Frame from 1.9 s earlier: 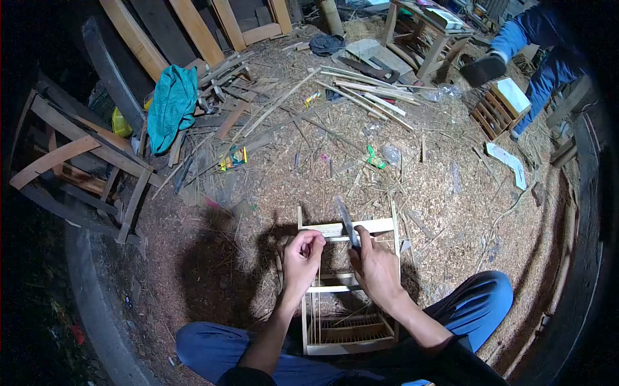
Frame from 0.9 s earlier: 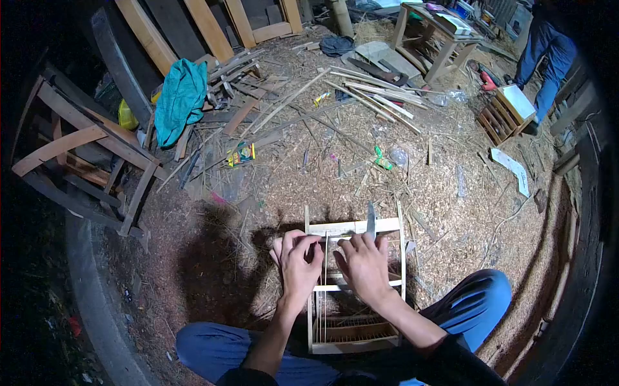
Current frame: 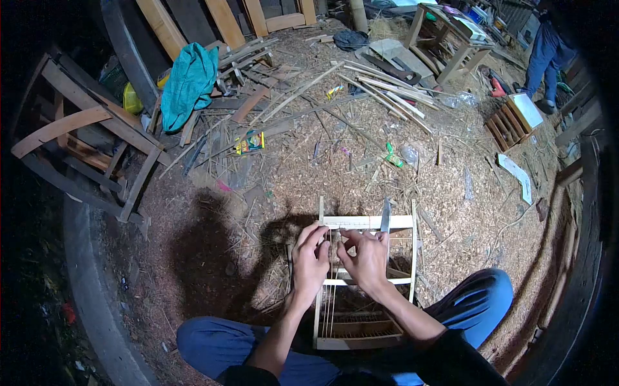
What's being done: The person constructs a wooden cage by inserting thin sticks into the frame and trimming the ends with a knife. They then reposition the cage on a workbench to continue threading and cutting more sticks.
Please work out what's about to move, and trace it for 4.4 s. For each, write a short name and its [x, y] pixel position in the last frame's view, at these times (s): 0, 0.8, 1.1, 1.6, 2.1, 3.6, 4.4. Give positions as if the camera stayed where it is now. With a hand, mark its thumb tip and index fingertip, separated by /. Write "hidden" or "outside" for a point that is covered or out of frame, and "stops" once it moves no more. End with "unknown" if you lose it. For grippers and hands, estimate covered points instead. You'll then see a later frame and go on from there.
black-handled knife: [384, 243] [384, 242] [384, 242] [385, 242] [383, 242] [376, 244] [370, 242]
right hand: [341, 244]/[344, 233] [350, 246]/[360, 236] [349, 246]/[358, 237] [350, 238]/[359, 238] [348, 236]/[356, 237] [340, 241]/[345, 244] [338, 239]/[343, 238]

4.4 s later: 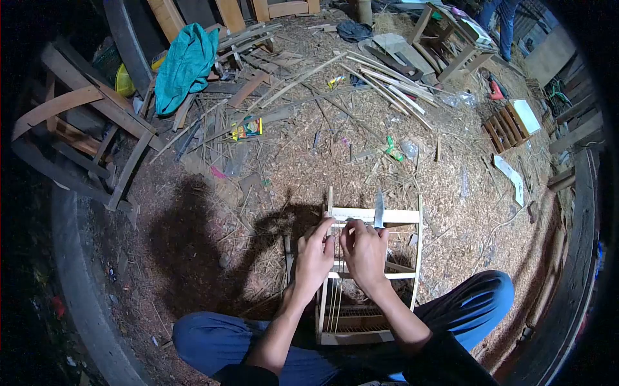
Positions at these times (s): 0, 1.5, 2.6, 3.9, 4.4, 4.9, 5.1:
black-handled knife: [377, 235] [378, 235] [377, 236] [368, 230] stops
left hand: [331, 239]/[330, 219] [343, 220]/[346, 214] [344, 226]/[345, 219] [345, 231]/[340, 225] stops
right hand: [345, 232]/[349, 231] [347, 228]/[351, 228] [346, 235]/[350, 229] [375, 242]/[367, 225] [359, 234]/[367, 230] [358, 231]/[373, 230] [357, 229]/[376, 228]

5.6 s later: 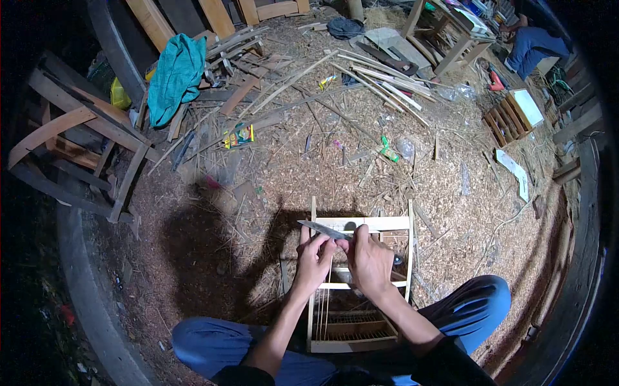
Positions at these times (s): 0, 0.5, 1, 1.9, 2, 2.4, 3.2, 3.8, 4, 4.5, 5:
black-handled knife: [350, 239] [348, 239] [350, 239] [349, 244] [350, 242] [346, 240] [344, 236] [343, 238] [346, 242] [362, 234] [373, 232]
left hand: [334, 239]/[332, 236] [333, 240]/[332, 235] [333, 240]/[333, 236] [333, 240]/[333, 235] [333, 239]/[333, 234] [333, 240]/[332, 232] [333, 240]/[332, 232] [330, 239]/[331, 237] [332, 239]/[331, 237] [336, 241]/[332, 235] [347, 245]/[345, 239]
right hand: [341, 238]/[361, 238] [339, 238]/[360, 236] [344, 238]/[361, 238] [346, 243]/[364, 241] [348, 240]/[365, 240] [343, 239]/[363, 239] [342, 237]/[360, 237] [343, 236]/[359, 239] [345, 241]/[361, 241] [361, 234]/[374, 238] [372, 231]/[382, 238]

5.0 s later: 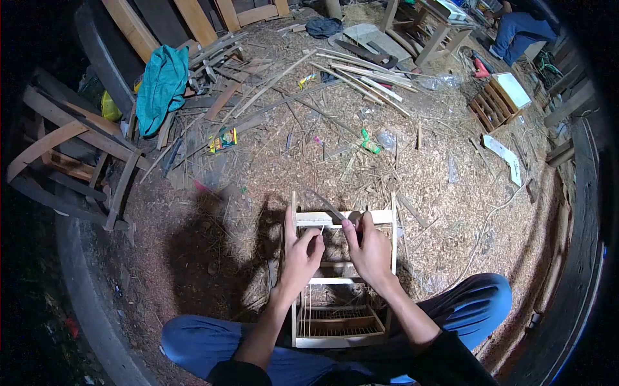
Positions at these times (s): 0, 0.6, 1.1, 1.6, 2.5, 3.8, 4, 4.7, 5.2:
black-handled knife: [347, 221] [346, 221] [345, 221] [346, 221] [344, 220] [342, 233] [341, 234] [343, 242] [343, 242]
left hand: [322, 236]/[321, 230] [322, 236]/[320, 231] [315, 236]/[310, 235] [318, 227]/[313, 227] [312, 228]/[305, 230] [304, 231]/[297, 219] [300, 233]/[298, 220] [290, 224]/[296, 219] [297, 225]/[299, 217]
right hand: [345, 220]/[358, 227] [344, 219]/[357, 227] [343, 218]/[357, 225] [342, 218]/[357, 226] [342, 218]/[357, 225] [340, 243]/[352, 237] [319, 245]/[323, 234] [306, 229]/[309, 228] [305, 229]/[309, 232]

